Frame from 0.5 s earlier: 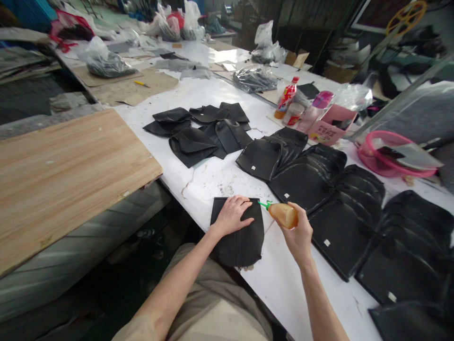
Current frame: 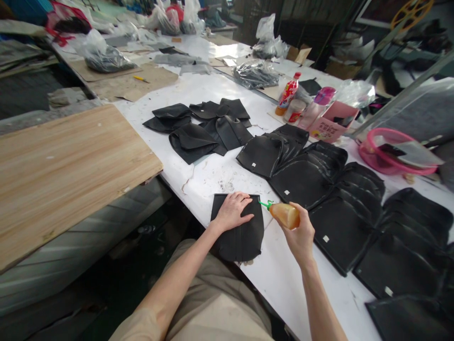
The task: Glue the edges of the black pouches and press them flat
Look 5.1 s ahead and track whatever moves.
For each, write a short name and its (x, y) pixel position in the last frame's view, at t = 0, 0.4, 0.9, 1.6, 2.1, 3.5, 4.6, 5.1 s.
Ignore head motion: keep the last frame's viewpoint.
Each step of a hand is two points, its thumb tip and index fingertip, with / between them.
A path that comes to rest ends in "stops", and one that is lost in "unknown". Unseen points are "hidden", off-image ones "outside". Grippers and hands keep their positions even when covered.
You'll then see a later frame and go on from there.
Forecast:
glue bottle with green nozzle: (284, 215) (286, 220) (288, 227) (292, 239) (293, 245) (296, 264) (298, 279) (295, 271)
left hand: (252, 215)/(252, 201) (252, 215)/(252, 201) (252, 215)/(252, 201) (252, 215)/(253, 202) (255, 228)/(259, 216) (255, 250)/(255, 246) stops
right hand: (277, 215)/(290, 203) (278, 220)/(291, 208) (279, 226)/(293, 214) (282, 239)/(298, 226) (283, 244)/(298, 232) (286, 264)/(301, 249) (288, 280)/(303, 263) (290, 274)/(301, 258)

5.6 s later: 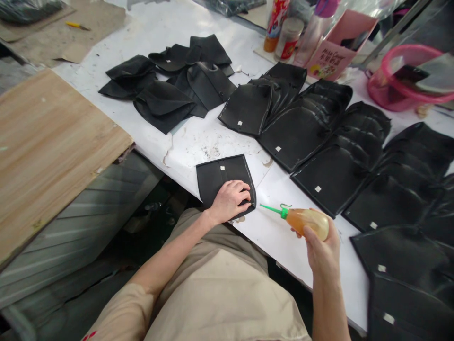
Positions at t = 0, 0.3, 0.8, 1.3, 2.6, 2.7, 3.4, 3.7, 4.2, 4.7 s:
glue bottle with green nozzle: (306, 224) (304, 222) (289, 224) (288, 227) (284, 229) (285, 228) (278, 233) (274, 232) (272, 233) (265, 234)
left hand: (249, 202)/(248, 202) (255, 195)/(252, 194) (254, 195)/(251, 195) (254, 195)/(251, 194) (257, 190)/(253, 189) (255, 194)/(253, 190) (241, 201)/(244, 193) (242, 199)/(244, 191) (235, 212)/(241, 195) (234, 208)/(242, 195)
right hand: (302, 222)/(309, 211) (297, 223)/(313, 212) (280, 226)/(299, 214) (281, 229)/(296, 216) (275, 231)/(292, 217) (275, 230)/(293, 216) (270, 235)/(286, 220) (267, 235)/(282, 220) (264, 236)/(278, 221) (257, 239)/(271, 222)

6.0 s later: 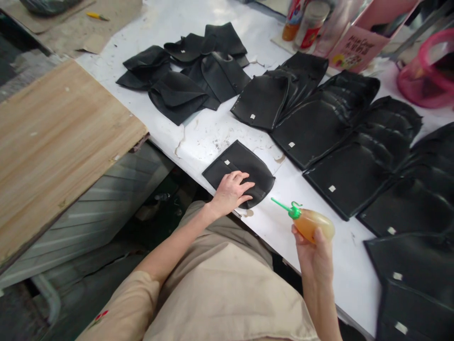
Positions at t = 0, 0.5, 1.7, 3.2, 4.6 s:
glue bottle with green nozzle: (312, 225) (302, 233) (292, 234) (278, 233) (254, 223)
left hand: (250, 196)/(253, 185) (259, 192)/(255, 180) (260, 191)/(257, 180) (262, 191)/(257, 180) (214, 183)/(214, 178)
right hand: (315, 225)/(308, 215) (293, 234)/(315, 225) (286, 236)/(305, 226) (268, 234)/(286, 224) (247, 226)/(261, 211)

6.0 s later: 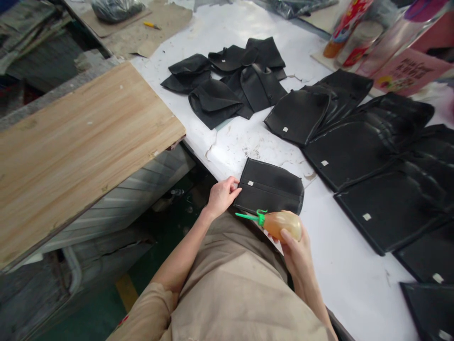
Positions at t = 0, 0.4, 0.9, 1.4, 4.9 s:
glue bottle with green nozzle: (281, 225) (335, 228) (346, 226) (347, 226) hidden
black pouch: (270, 190) (270, 190) (271, 195) (272, 199) (331, 167)
left hand: (239, 189)/(239, 185) (240, 185)/(237, 187) (244, 184)/(236, 186) (246, 192)/(253, 186) (262, 194)/(273, 173)
right hand: (280, 228)/(282, 213) (342, 227)/(332, 216) (353, 229)/(342, 219) (354, 230)/(344, 218) unknown

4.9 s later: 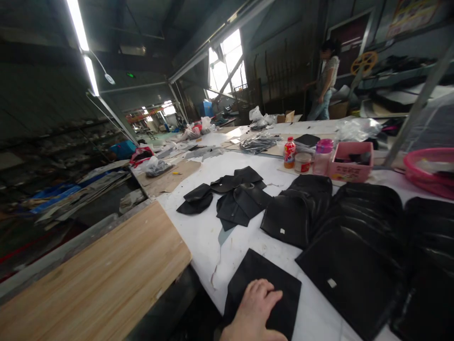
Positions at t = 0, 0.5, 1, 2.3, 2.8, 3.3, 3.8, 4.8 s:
black pouch: (264, 296) (259, 311) (257, 335) (255, 326) outside outside outside outside
left hand: outside/(287, 301) outside/(257, 317) outside (252, 279)/(254, 284) (268, 283)/(262, 282) (300, 303)/(289, 300) (292, 301)/(289, 297) outside

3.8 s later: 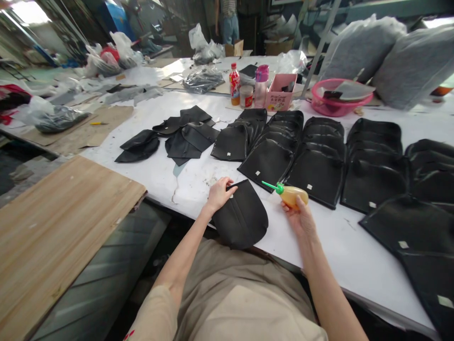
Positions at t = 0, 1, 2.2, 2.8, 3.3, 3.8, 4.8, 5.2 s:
glue bottle with green nozzle: (293, 196) (263, 203) (259, 204) (259, 202) (256, 203) (263, 201) (272, 187) (268, 186)
black pouch: (240, 215) (234, 217) (230, 215) (231, 214) (230, 213) (231, 214) (236, 214) (236, 214)
left hand: (235, 188)/(233, 187) (254, 239)/(264, 241) (249, 236)/(250, 237) (254, 232)/(268, 244) (240, 238)/(241, 239) (241, 239)/(247, 244) (244, 198)/(245, 187) (244, 198)/(243, 187)
right hand: (295, 195)/(291, 192) (263, 200)/(261, 197) (259, 203)/(258, 200) (258, 200)/(256, 198) (254, 202)/(255, 198) (262, 199)/(261, 197) (265, 189)/(277, 177) (262, 187)/(272, 175)

